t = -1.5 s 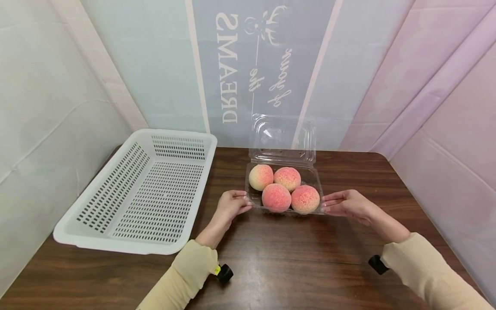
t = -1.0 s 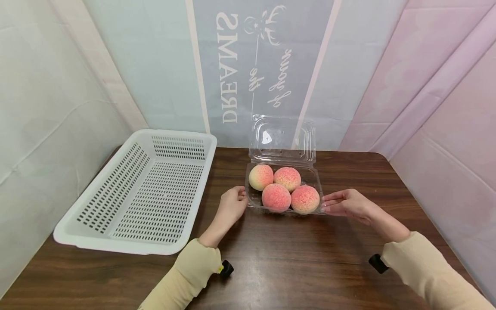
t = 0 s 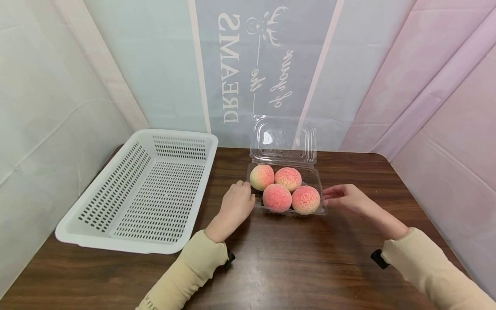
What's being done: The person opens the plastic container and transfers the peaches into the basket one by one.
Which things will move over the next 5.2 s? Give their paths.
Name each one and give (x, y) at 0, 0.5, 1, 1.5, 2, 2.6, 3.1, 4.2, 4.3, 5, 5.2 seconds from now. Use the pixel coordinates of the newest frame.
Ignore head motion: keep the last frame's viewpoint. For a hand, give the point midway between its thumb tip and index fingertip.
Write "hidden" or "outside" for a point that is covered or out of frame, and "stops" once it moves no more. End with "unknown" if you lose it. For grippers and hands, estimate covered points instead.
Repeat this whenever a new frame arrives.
left hand: (254, 195) (255, 193) (267, 187) (276, 185) (280, 187) (284, 192) (285, 197) (290, 196) (289, 196) (292, 198) (293, 200)

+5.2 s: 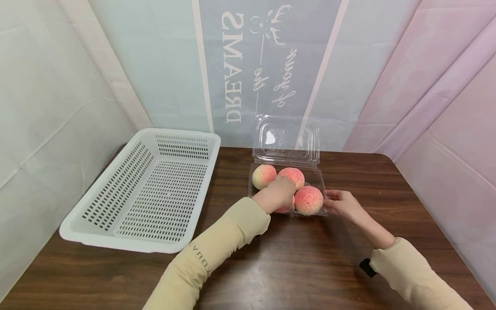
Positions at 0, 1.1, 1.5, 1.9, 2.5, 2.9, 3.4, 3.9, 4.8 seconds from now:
pink peach: (282, 200) (281, 198) (281, 193) (282, 188) (283, 178) (284, 174) (285, 169) (285, 165) (282, 157)
left hand: (296, 200) (294, 200) (296, 194) (297, 192) (299, 178) (301, 175) (300, 171) (299, 166) (296, 162)

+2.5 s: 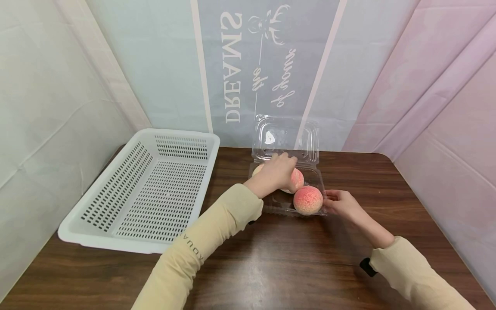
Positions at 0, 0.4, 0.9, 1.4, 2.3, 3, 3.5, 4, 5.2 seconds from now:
pink peach: (282, 178) (283, 174) (285, 169) (284, 165) (282, 157) (279, 152) (276, 149) (273, 147) (269, 149)
left hand: (298, 178) (300, 174) (299, 171) (298, 166) (296, 162) (293, 158) (287, 156) (283, 151) (280, 156)

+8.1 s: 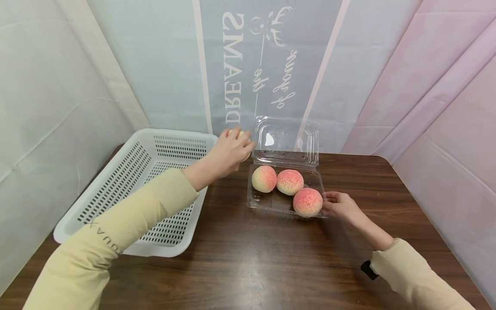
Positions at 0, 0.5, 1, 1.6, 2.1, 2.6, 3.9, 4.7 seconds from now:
pink peach: (235, 146) (227, 144) (219, 142) (208, 141) (199, 141) (192, 142) (176, 145) (169, 147)
left hand: (247, 151) (240, 148) (230, 148) (218, 148) (210, 150) (201, 150) (184, 154) (176, 154)

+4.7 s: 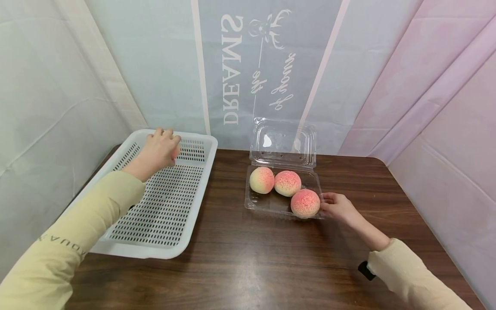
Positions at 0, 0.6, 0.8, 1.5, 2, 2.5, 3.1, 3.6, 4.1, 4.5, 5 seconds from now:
pink peach: (167, 148) (164, 152) (162, 153) (160, 158) (160, 161) (160, 166) (164, 177) (164, 176) (162, 173) (155, 171) (155, 171)
left hand: (174, 156) (170, 156) (171, 155) (169, 158) (168, 162) (168, 164) (170, 164) (169, 163) (167, 161) (171, 159) (176, 155)

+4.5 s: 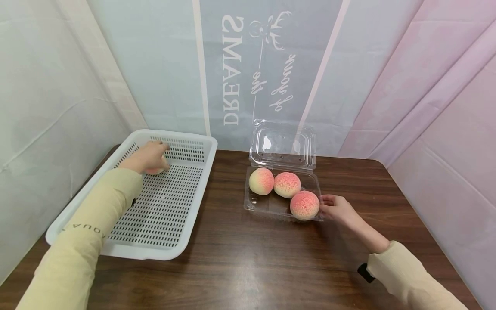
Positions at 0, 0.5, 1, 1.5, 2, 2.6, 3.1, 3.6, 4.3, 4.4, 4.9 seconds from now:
left hand: (170, 157) (176, 153) (182, 148) (191, 144) (199, 143) (208, 142) (216, 142) (225, 142) (233, 142) (234, 141) (239, 141)

